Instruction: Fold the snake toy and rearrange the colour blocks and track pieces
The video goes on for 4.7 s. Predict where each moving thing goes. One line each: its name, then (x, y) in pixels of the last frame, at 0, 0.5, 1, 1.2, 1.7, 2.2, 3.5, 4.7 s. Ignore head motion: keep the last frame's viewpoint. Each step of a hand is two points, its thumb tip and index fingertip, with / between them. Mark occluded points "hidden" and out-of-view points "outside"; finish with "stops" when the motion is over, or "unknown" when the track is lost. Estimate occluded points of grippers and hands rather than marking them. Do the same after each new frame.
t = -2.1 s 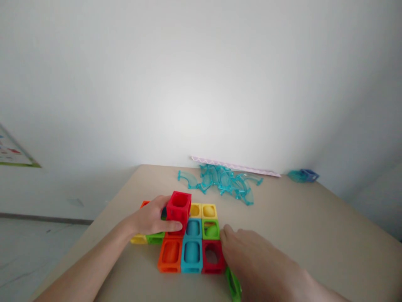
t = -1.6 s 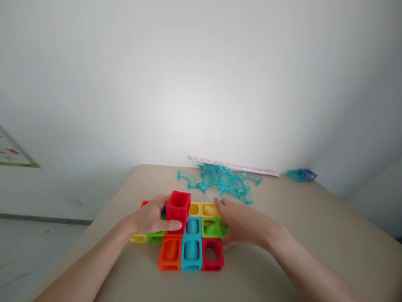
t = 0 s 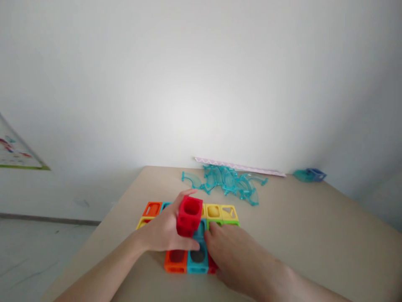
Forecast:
red two-block stack: (189, 216) (200, 217) (199, 219) (197, 222) (200, 218) (197, 224) (195, 223) (195, 212)
red cube block: (212, 265) (221, 257) (217, 258) (213, 269) (222, 197) (201, 199) (201, 201) (204, 184)
blue cube block: (198, 258) (202, 268) (197, 257) (195, 254) stops
orange cube block: (177, 260) (180, 280) (175, 261) (174, 255) stops
left hand: (197, 244)/(198, 198) (205, 251)/(209, 213) (202, 256)/(211, 217) (200, 254)/(209, 220) (203, 236)/(206, 210) (200, 232)/(204, 211) (200, 229)/(202, 212) (194, 208)/(195, 200)
right hand: (218, 258)/(213, 253) (225, 249)/(225, 253) (217, 243)/(219, 246) (217, 251)/(217, 257) (232, 195)/(237, 199) (201, 218)/(205, 191) (207, 216)/(205, 202) (210, 193)/(202, 183)

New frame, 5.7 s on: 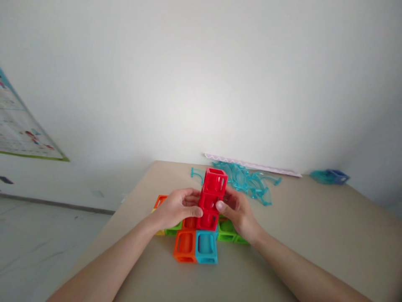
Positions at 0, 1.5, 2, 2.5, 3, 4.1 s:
red two-block stack: (210, 211) (308, 210) (311, 210) (320, 211) stops
red cube block: (215, 182) (329, 211) (338, 213) (353, 215) stops
blue cube block: (206, 247) (206, 247) (206, 247) (206, 247) (191, 247) (207, 215)
left hand: (205, 213)/(208, 197) (210, 235)/(215, 217) (209, 231)/(215, 215) (163, 169)/(191, 169) (196, 208)/(207, 195) (196, 227)/(209, 200)
right hand: (217, 202)/(209, 190) (328, 215)/(304, 198) (328, 214)/(308, 194) (213, 248)/(204, 233) (200, 268)/(195, 243) (210, 231)/(217, 212)

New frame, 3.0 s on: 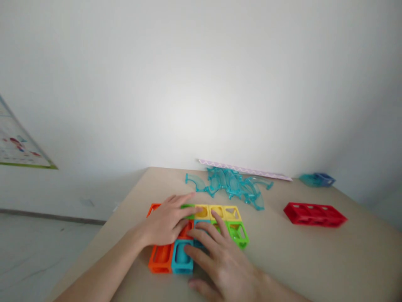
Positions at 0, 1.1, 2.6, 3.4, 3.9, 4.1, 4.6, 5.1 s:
blue cube block: (183, 256) (199, 221) (180, 226) (180, 229) (179, 230) (180, 229) (180, 232) (182, 235)
blue cube block: (201, 225) (201, 225) (207, 253) (204, 231) (203, 232) (201, 238) stops
left hand: (188, 215)/(200, 201) (189, 235)/(202, 206) (194, 227)/(200, 219) (193, 232)/(191, 233) (193, 232)/(194, 225) (193, 234)/(196, 218) (196, 232)/(201, 226) (192, 230)/(200, 224)
right hand: (192, 279)/(187, 252) (202, 238)/(209, 219) (211, 252)/(217, 253) (215, 230)/(212, 234) (216, 230)/(207, 226) (218, 233)/(205, 226) (213, 236)/(203, 223) (208, 248)/(203, 220)

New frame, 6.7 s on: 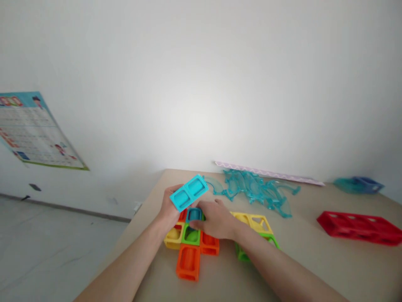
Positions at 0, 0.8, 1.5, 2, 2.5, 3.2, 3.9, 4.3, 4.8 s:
blue cube block: (182, 199) (174, 193) (180, 198) (183, 203) (187, 205) (191, 213) (190, 211) (221, 209) (386, 277)
blue cube block: (197, 187) (187, 179) (197, 187) (201, 195) (204, 196) (209, 201) (208, 202) (241, 208) outside
blue cube block: (195, 215) (195, 210) (222, 180) (217, 187) (219, 187) (223, 191) (223, 191) (313, 232) outside
left hand: (191, 191)/(187, 200) (185, 185)/(185, 192) (191, 190)/(189, 194) (196, 195)/(195, 195) (198, 198)/(199, 196) (199, 203)/(201, 197) (200, 205)/(201, 197) (203, 205)/(206, 199) (203, 202)/(204, 200)
right hand: (190, 221)/(195, 214) (191, 215)/(197, 214) (225, 171)/(222, 182) (218, 184)/(224, 198) (219, 179)/(227, 195) (217, 187)/(224, 198) (212, 210)/(212, 186) (239, 215)/(232, 200) outside/(380, 254)

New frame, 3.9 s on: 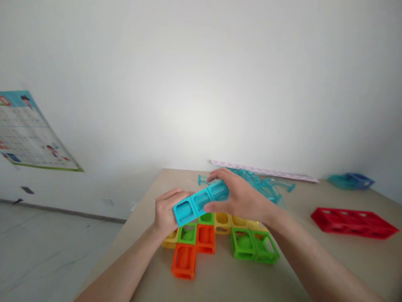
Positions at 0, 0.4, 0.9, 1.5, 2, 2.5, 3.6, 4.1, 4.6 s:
blue cube block: (184, 212) (214, 208) (371, 269) (367, 267) stops
blue cube block: (202, 202) (235, 207) outside hidden hidden (397, 272) stops
blue cube block: (218, 191) (309, 231) outside outside stops
green cube block: (266, 247) (266, 247) (266, 247) (266, 247) (266, 247) hidden hidden (248, 245) (241, 237)
green cube block: (242, 243) (242, 243) (242, 243) (242, 243) (242, 243) (237, 255) (232, 237) (222, 234) (222, 234)
yellow block with triangle opening: (254, 225) (254, 225) (254, 225) (254, 225) (254, 225) (260, 221) hidden (242, 220) (236, 215)
yellow cube block: (239, 221) (239, 221) (239, 221) (239, 221) (239, 221) hidden (227, 216) (220, 213) (220, 213)
yellow cube block: (222, 222) (222, 222) (222, 222) (222, 222) (222, 222) (220, 217) (213, 214) (205, 212) (205, 212)
green cube block: (206, 219) (206, 219) (206, 219) (206, 219) (206, 219) (206, 216) hidden hidden (190, 210)
left hand: (195, 205)/(196, 198) (199, 205)/(201, 200) (199, 203)/(200, 200) (198, 202)/(199, 201) (201, 203)/(204, 203) (195, 201)/(193, 205) (212, 250)/(218, 211) (207, 246)/(216, 209) (194, 193)/(199, 193)
right hand: (207, 210)/(207, 186) (234, 215)/(228, 199) outside/(373, 250) (347, 236)/(334, 213) (337, 228)/(318, 216) (218, 227)/(213, 212) (227, 255)/(226, 209) (250, 240)/(238, 209) (244, 246)/(234, 222)

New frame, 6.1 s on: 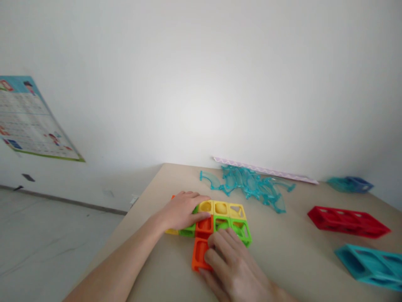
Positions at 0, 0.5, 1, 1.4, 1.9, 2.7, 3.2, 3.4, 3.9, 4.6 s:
orange cube block: (201, 254) (200, 247) (201, 245) (201, 245) (201, 245) (201, 245) (201, 245) (201, 245) (201, 245) (197, 246)
orange cube block: (173, 198) (173, 198) (173, 198) (182, 203) (181, 193) (206, 239) (207, 284) (202, 275) (201, 272) (197, 276)
left hand: (211, 214)/(212, 199) (210, 214)/(212, 199) (180, 178)/(183, 186) (188, 188)/(183, 202) (180, 179)/(172, 194) (208, 218)/(216, 207) (209, 216)/(212, 201) (208, 216)/(212, 200) (207, 212)/(212, 200) (207, 237)/(214, 202)
right hand: (203, 268)/(208, 268) (206, 260)/(206, 262) (205, 258)/(201, 232) (203, 258)/(197, 224) (203, 258)/(197, 224) (207, 259)/(206, 237) (201, 297)/(211, 285) (199, 286)/(203, 290) (203, 295)/(199, 241) (202, 301)/(196, 277)

